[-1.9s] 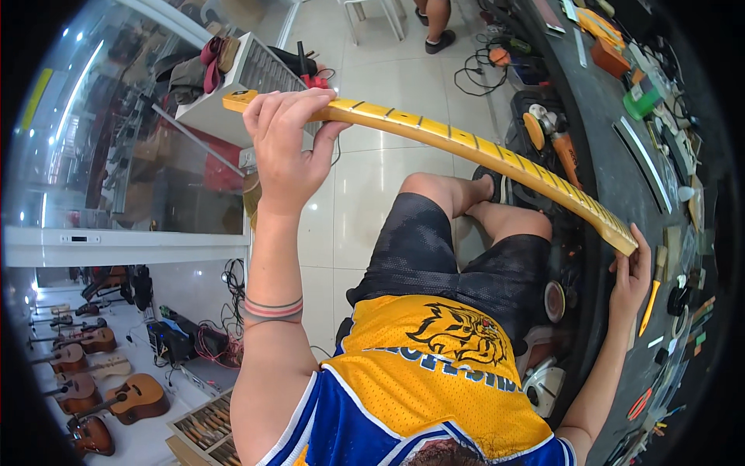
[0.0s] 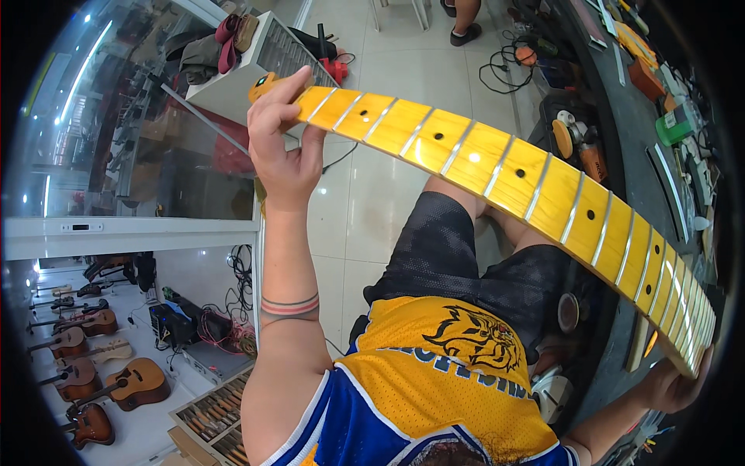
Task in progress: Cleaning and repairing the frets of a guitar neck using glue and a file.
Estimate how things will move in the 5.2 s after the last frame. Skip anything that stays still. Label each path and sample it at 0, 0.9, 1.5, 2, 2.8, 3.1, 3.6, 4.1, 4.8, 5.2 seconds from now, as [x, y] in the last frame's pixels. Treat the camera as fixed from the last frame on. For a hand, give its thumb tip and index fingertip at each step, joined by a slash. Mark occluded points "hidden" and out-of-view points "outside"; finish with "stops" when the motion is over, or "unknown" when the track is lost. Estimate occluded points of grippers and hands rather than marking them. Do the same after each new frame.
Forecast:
yellow maple guitar neck: [518, 177] [515, 192] [529, 204] [564, 220] [616, 282] [619, 287] [615, 282] [617, 281] [627, 285] [627, 285]
left hand: [330, 106]/[299, 96] [405, 129]/[396, 142] [384, 121]/[379, 114] [406, 104]/[394, 84] [585, 153]/[607, 140] [603, 174]/[625, 168] [601, 177]/[624, 169] [607, 184]/[633, 174] [602, 166]/[624, 162] [462, 170]/[455, 152]

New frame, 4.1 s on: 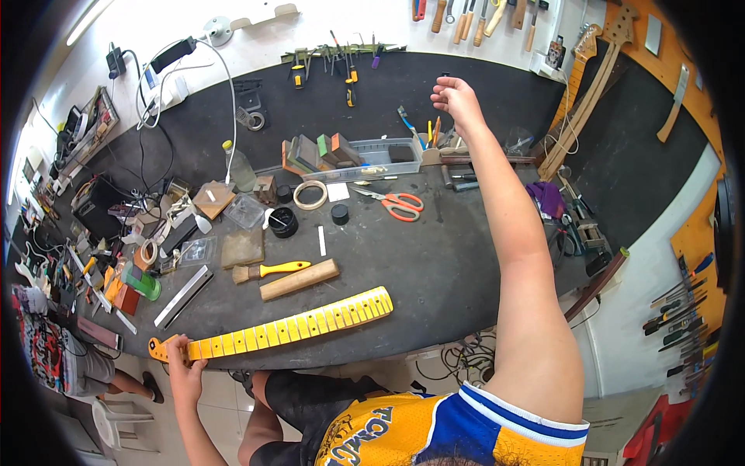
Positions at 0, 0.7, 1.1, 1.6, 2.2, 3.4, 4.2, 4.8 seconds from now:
left hand: [202, 361]/[186, 339] [188, 376]/[175, 364] [248, 442]/[238, 443] [260, 430]/[255, 438] [263, 423]/[262, 432] [259, 417]/[255, 421] [246, 415]/[248, 418] [244, 419]/[244, 420]
right hand: [444, 88]/[438, 77] [408, 186]/[400, 185] [401, 205]/[396, 204] [398, 202]/[397, 194] [414, 188]/[415, 186] [417, 184]/[418, 182] [415, 183]/[415, 181] [411, 186]/[412, 185]

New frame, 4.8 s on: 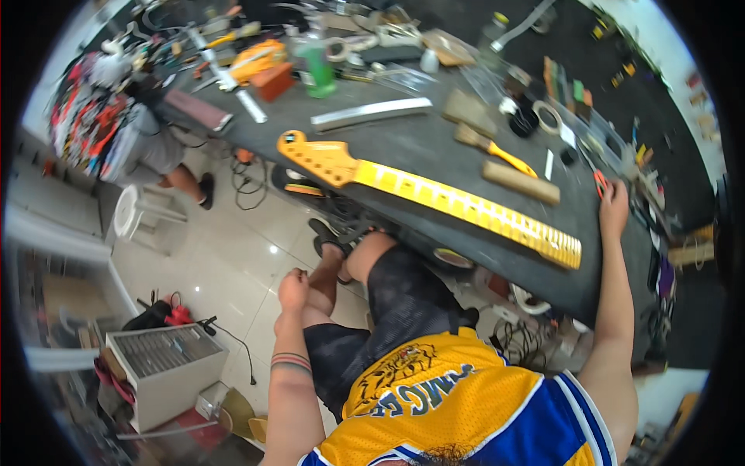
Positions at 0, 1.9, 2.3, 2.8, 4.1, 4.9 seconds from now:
left hand: [304, 270]/[302, 271] [504, 266]/[509, 230] [452, 251]/[454, 220] [460, 255]/[456, 216] [447, 234]/[431, 193] [415, 250]/[407, 251]

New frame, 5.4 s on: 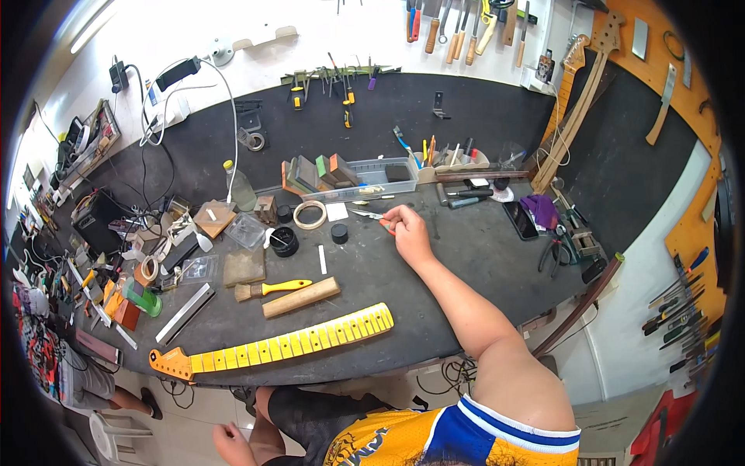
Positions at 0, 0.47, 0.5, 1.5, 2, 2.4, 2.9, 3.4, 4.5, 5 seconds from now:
left hand: [236, 426]/[221, 424] [240, 440]/[235, 445] [240, 440]/[235, 445] [251, 446]/[246, 450] [251, 446]/[247, 450] [249, 445]/[246, 450] [252, 446]/[249, 453] [249, 445]/[234, 446] [248, 451]/[242, 453] [248, 451]/[242, 453]
right hand: [402, 220]/[390, 215] [404, 223]/[392, 220] [404, 223]/[392, 219] [393, 215]/[389, 218] [392, 215]/[389, 219] [391, 212]/[388, 220] [389, 213]/[390, 222] [386, 215]/[385, 223] [373, 229]/[378, 236] [370, 240]/[377, 243]

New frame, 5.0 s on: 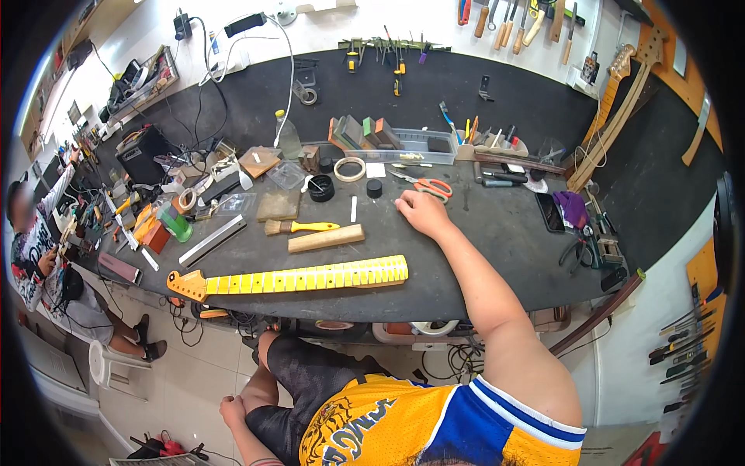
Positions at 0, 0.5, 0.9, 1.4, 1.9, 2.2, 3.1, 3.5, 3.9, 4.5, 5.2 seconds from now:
file with yellow and black handle: hidden hidden hidden [29, 241] [29, 241] [40, 257] [58, 284] [68, 310] [162, 378] [201, 376] [198, 391]
left hand: [237, 394]/[231, 395] [238, 398]/[231, 399] [242, 387]/[233, 388] [151, 330]/[142, 327] [84, 286]/[72, 288] [71, 246]/[60, 262] [72, 281]/[69, 286] [85, 313]/[85, 319] [183, 374]/[185, 375] [211, 376]/[215, 377] [206, 389]/[218, 393]
right hand: [398, 199]/[404, 203] [390, 199]/[399, 201] [414, 187]/[428, 196] [416, 185]/[431, 193] [420, 186]/[434, 193] [427, 189]/[440, 195] [405, 196]/[416, 202] [406, 194]/[418, 200] [403, 198]/[417, 204] [402, 206]/[410, 209] [397, 204]/[406, 208]

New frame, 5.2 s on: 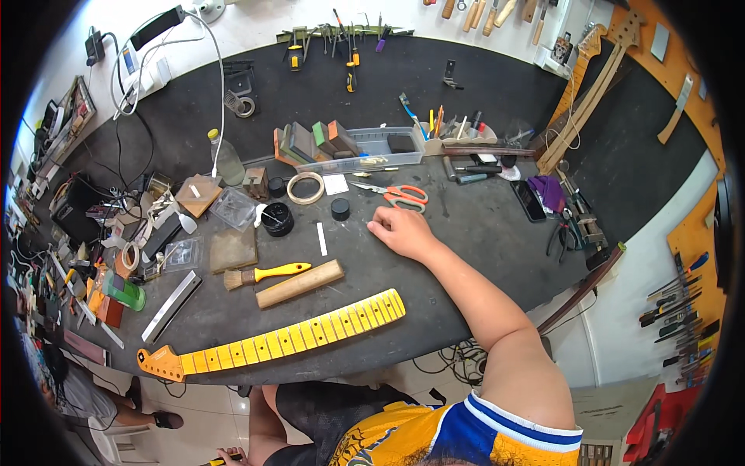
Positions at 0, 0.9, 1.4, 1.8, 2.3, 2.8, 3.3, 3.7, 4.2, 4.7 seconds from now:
file with yellow and black handle: [212, 463] [214, 464] [211, 464] outside outside outside outside outside outside outside
left hand: [215, 451]/[228, 450] [213, 446]/[225, 445] [217, 450]/[227, 449] [216, 448]/[221, 446] [220, 447]/[224, 447] [220, 448]/[224, 447] [221, 451]/[225, 449] [221, 452]/[224, 450] outside outside
right hand: [367, 224]/[377, 225] [372, 224]/[380, 225] [372, 224]/[381, 225] [370, 221]/[379, 221] [385, 207]/[396, 212] [388, 199]/[399, 204] [389, 196]/[398, 200] [351, 172]/[357, 186] [132, 399]/[120, 386] unknown

